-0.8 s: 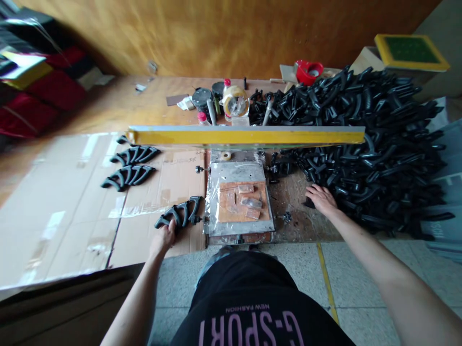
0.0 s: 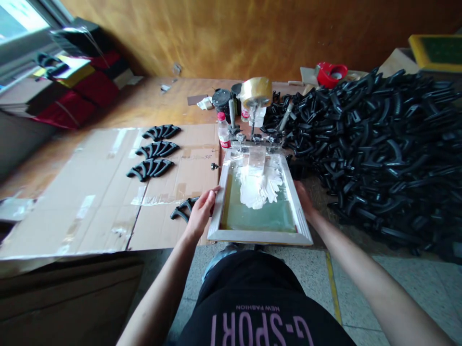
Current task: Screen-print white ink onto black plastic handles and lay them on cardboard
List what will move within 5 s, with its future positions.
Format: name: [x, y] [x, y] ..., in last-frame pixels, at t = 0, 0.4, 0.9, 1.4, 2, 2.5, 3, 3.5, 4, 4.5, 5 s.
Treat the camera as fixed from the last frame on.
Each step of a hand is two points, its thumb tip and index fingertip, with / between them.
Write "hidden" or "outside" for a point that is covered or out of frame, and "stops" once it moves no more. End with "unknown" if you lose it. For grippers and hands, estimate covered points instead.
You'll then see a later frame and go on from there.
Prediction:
screen-printing frame: [258, 195] [255, 195] [256, 195] [264, 183] [287, 139] stops
small squeegee: [256, 159] [254, 179] [256, 207] [261, 146] hidden hidden hidden hidden hidden hidden hidden
black plastic handle: [208, 201] [208, 201] [208, 201] [208, 201] [208, 201] [208, 201] [208, 201] [208, 201] [207, 200] [202, 192] [205, 194]
black plastic handle: [189, 206] [189, 206] [189, 206] [189, 206] [189, 206] [189, 206] [189, 206] [189, 206] [189, 206] [189, 206] [178, 203]
black plastic handle: [180, 213] [180, 213] [180, 213] [180, 213] [180, 213] [180, 213] [179, 212] [178, 211] [178, 210] [169, 204] [161, 206]
black plastic handle: hidden hidden hidden hidden [234, 211] [201, 215] [168, 218] [168, 218] [170, 219] [160, 212] [152, 215]
black plastic handle: hidden hidden hidden hidden hidden [339, 204] [281, 192] [256, 195] stops
left hand: [215, 192]/[220, 188] [225, 205]/[221, 195] [224, 204]/[221, 195] [194, 169]/[215, 173] [246, 210]/[252, 214] unknown
right hand: [290, 181]/[293, 182] [255, 184]/[253, 182] [258, 204]/[253, 205] [291, 146]/[292, 141] [245, 212]/[247, 212] [339, 210]/[336, 212] [293, 198]/[283, 189] [264, 199]/[256, 195] [203, 207]/[204, 206] [197, 200]/[201, 201] [199, 200]/[206, 205]

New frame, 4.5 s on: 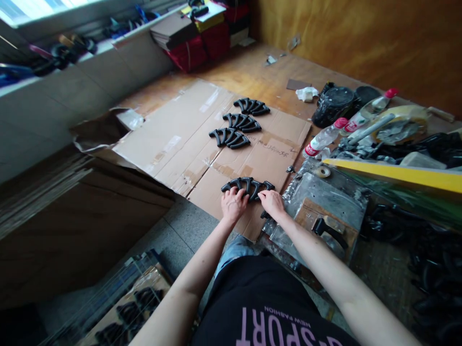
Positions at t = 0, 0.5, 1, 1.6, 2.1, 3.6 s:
screen-printing frame: [397, 187] [397, 187] [397, 187] [397, 187] [397, 187] [324, 227]
black plastic handle: [266, 187] [268, 191] [264, 191] [248, 184] [231, 164] [238, 169]
black plastic handle: [256, 189] [256, 189] [256, 189] [242, 181] [225, 159] [234, 164]
black plastic handle: [248, 186] [241, 186] [247, 187] [236, 176] [219, 155] [228, 161]
black plastic handle: [239, 185] [231, 183] [238, 184] [228, 172] [213, 152] [221, 159]
black plastic handle: [229, 187] [221, 186] [228, 184] [218, 171] [205, 152] [211, 159]
left hand: [248, 196]/[245, 191] [240, 196]/[237, 194] [247, 201]/[243, 189] [240, 194]/[238, 182] [227, 171]/[223, 157] [297, 219]/[291, 205]
right hand: [259, 193]/[260, 195] [262, 195]/[263, 201] [258, 199]/[257, 195] [257, 203]/[255, 196] [284, 218]/[278, 212] [340, 250]/[336, 251]

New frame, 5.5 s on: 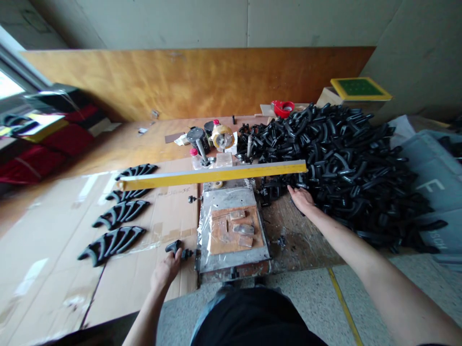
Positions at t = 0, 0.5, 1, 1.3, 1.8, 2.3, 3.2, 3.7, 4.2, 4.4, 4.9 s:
screen-printing frame: [217, 177] [217, 177] [227, 222] [231, 223] [232, 223] [231, 222] [243, 165] [243, 165] [236, 218] stops
small squeegee: hidden hidden [223, 187] [224, 197] [226, 222] [225, 184] [225, 184] [225, 184] [225, 184] [225, 184] [231, 236]
black plastic handle: [295, 187] [237, 224] hidden hidden hidden hidden hidden [159, 262] stops
black plastic handle: hidden hidden hidden hidden hidden hidden [284, 212] [235, 226] hidden hidden hidden
right hand: [294, 194]/[288, 189] [246, 222]/[241, 219] [260, 208]/[256, 207] [229, 201]/[227, 189] [234, 227]/[231, 229] [234, 180]/[235, 166] [287, 213]/[279, 212] [240, 224]/[241, 224] unknown

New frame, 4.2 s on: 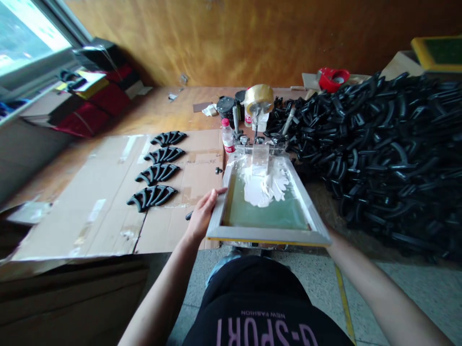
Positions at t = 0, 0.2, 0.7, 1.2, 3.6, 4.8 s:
small squeegee: [260, 159] [260, 159] [262, 209] [259, 179] [262, 157] [258, 175]
left hand: [216, 190]/[225, 188] [229, 209]/[224, 198] [229, 209]/[227, 202] [226, 207]/[224, 199] [218, 189]/[226, 188] [227, 204]/[224, 196]

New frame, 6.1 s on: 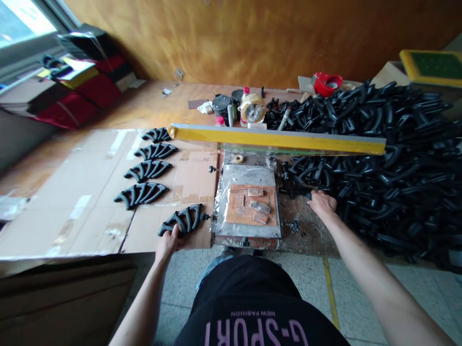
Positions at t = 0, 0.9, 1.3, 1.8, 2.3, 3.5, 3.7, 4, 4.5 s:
screen-printing frame: [274, 142] [254, 198] [251, 198] [252, 198] [267, 171] [249, 143] stops
small squeegee: hidden [254, 163] [248, 198] [250, 213] [253, 143] stops
black plastic handle: [197, 213] [197, 213] [197, 213] [197, 213] hidden [188, 213] [186, 214] [186, 212] [147, 219]
black plastic handle: [188, 217] [188, 217] [188, 217] [188, 217] hidden [177, 216] [176, 216] [175, 214] [137, 218]
black plastic handle: [178, 221] [178, 221] [178, 221] [178, 221] hidden [165, 220] [161, 220] [161, 217] [122, 217]
black plastic handle: hidden [167, 229] [167, 229] [167, 229] hidden [163, 225] [159, 223] [154, 221] [111, 221]
black plastic handle: [313, 196] hidden hidden hidden [252, 200] [143, 235] [140, 233] [135, 230] [94, 228]

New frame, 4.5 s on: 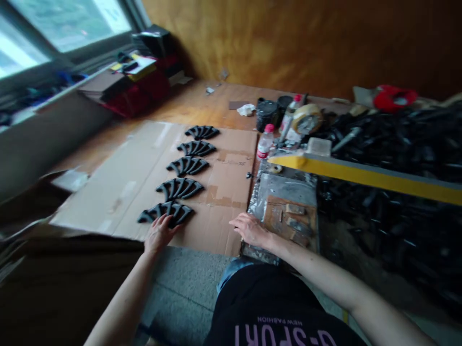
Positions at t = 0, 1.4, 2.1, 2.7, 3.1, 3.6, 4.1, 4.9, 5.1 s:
screen-printing frame: [354, 178] [313, 223] [297, 218] [326, 225] [406, 187] [406, 187] [406, 187] [334, 227] [305, 221]
small squeegee: [337, 169] [337, 169] [311, 222] [314, 177] stops
black plastic handle: [186, 214] [196, 220] stops
black plastic handle: [178, 211] [191, 218] stops
black plastic handle: [169, 210] [183, 219] stops
black plastic handle: [159, 211] [174, 221] stops
black plastic handle: [147, 217] [164, 225] stops
black plastic handle: hidden hidden hidden hidden [298, 218] [267, 215] [238, 213] stops
black plastic handle: hidden hidden hidden hidden hidden [368, 239] [306, 220] hidden hidden
left hand: [180, 225]/[174, 215] [269, 204]/[269, 202] [263, 216]/[257, 206] [264, 200]/[268, 200] [281, 179]/[283, 180] unknown

